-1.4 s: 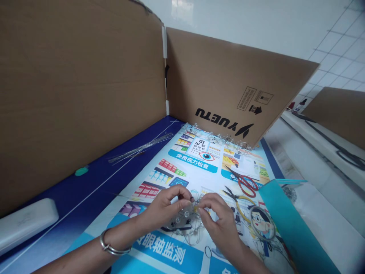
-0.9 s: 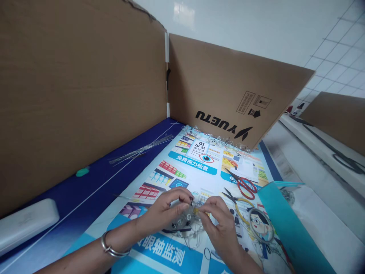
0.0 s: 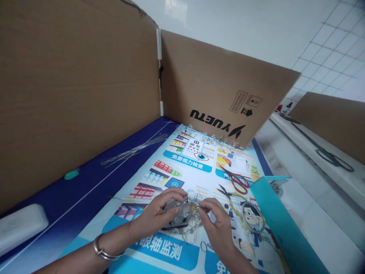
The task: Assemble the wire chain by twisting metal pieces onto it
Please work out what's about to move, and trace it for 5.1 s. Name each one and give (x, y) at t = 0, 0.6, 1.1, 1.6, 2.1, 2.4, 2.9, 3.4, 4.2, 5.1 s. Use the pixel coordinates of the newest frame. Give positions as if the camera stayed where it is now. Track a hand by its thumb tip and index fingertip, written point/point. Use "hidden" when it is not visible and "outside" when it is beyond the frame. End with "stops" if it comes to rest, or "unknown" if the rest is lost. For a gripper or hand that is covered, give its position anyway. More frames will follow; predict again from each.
tangled silver wire chain: (190, 212) (189, 214) (190, 218) stops
left hand: (179, 208)/(184, 202) (179, 211)/(184, 207) (183, 216)/(187, 217) (184, 219)/(188, 221) (181, 227)/(186, 233) (180, 229)/(183, 238) (180, 231)/(183, 236) (181, 233)/(180, 241) (180, 234)/(181, 245) (181, 227)/(183, 235)
right hand: (203, 210)/(199, 207) (203, 213)/(195, 208) (201, 215)/(195, 213) (200, 217)/(193, 218) (200, 221)/(195, 225) (200, 223)/(194, 225) (206, 223)/(196, 225) (202, 226)/(195, 226) (197, 229)/(193, 230) (203, 220)/(198, 222)

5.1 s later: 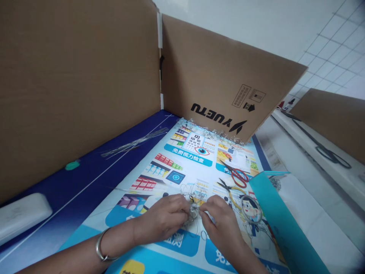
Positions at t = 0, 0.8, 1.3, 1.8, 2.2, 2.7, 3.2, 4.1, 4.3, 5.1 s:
tangled silver wire chain: (194, 209) (194, 209) (194, 206) (190, 209) (187, 212) (186, 211) (190, 212) (190, 209) (190, 209) (192, 213)
left hand: (183, 217)/(186, 224) (184, 220)/(188, 224) (183, 223)/(188, 225) (177, 219)/(177, 221) (174, 210)/(177, 209) (178, 209)/(179, 207) (179, 218)/(184, 202) (182, 215)/(187, 198) (182, 214)/(187, 198) (181, 220)/(190, 206)
right hand: (204, 210)/(199, 213) (204, 214)/(199, 218) (204, 215)/(201, 221) (204, 215)/(198, 219) (203, 216)/(198, 217) (203, 215)/(197, 217) (203, 218)/(196, 216) (201, 222)/(193, 218) (202, 222)/(194, 218) (199, 229)/(194, 227)

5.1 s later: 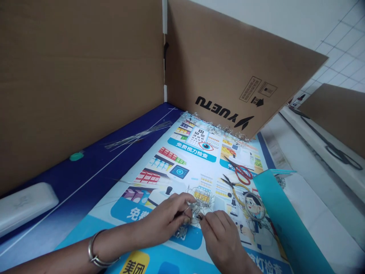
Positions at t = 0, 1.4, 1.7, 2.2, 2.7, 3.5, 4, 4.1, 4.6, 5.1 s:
left hand: (186, 215)/(195, 202) (185, 210)/(192, 198) (182, 215)/(193, 206) (181, 217)/(193, 211) (183, 217)/(193, 212) (183, 221)/(194, 215) (182, 222)/(197, 215) (183, 223)/(198, 215) (189, 219)/(200, 215) (187, 217)/(197, 213)
right hand: (204, 225)/(199, 223) (205, 228)/(198, 219) (203, 229)/(200, 224) (202, 228)/(199, 226) (205, 229)/(200, 222) (204, 237)/(198, 230) (199, 244)/(196, 237) (198, 246)/(195, 238) (207, 244)/(201, 235) (209, 228)/(204, 221)

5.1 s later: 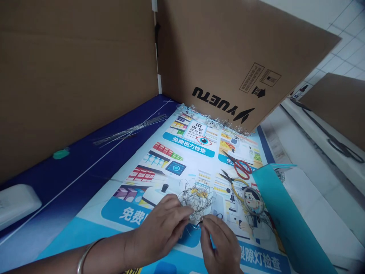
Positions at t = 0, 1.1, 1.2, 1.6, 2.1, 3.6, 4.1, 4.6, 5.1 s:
tangled silver wire chain: (197, 203) (199, 206) (199, 206) (199, 207) stops
right hand: (207, 227)/(201, 221) (203, 221)/(199, 232) (202, 221)/(199, 232) (201, 222)/(198, 226) (202, 220)/(199, 227) (201, 227)/(198, 232) (200, 226)/(198, 226) (201, 226)/(200, 230) (201, 225)/(201, 233)

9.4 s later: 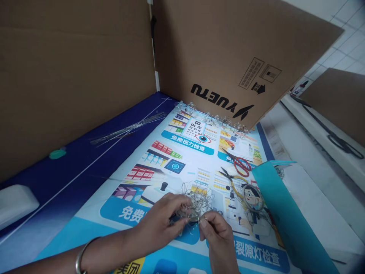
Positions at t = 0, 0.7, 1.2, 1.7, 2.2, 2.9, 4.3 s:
tangled silver wire chain: (197, 205) (197, 204) (196, 204) (192, 205) (191, 203) (196, 199) (195, 187)
left hand: (183, 217)/(191, 204) (182, 208)/(186, 197) (181, 208)/(185, 197) (180, 203)/(182, 194) (179, 199)/(183, 193) (178, 198)/(182, 192) (172, 189)/(179, 180)
right hand: (203, 219)/(203, 227) (206, 219)/(202, 224) (210, 213)/(203, 204) (207, 215)/(200, 218) (208, 219)/(200, 217) (215, 209)/(207, 207) (217, 198)/(211, 195)

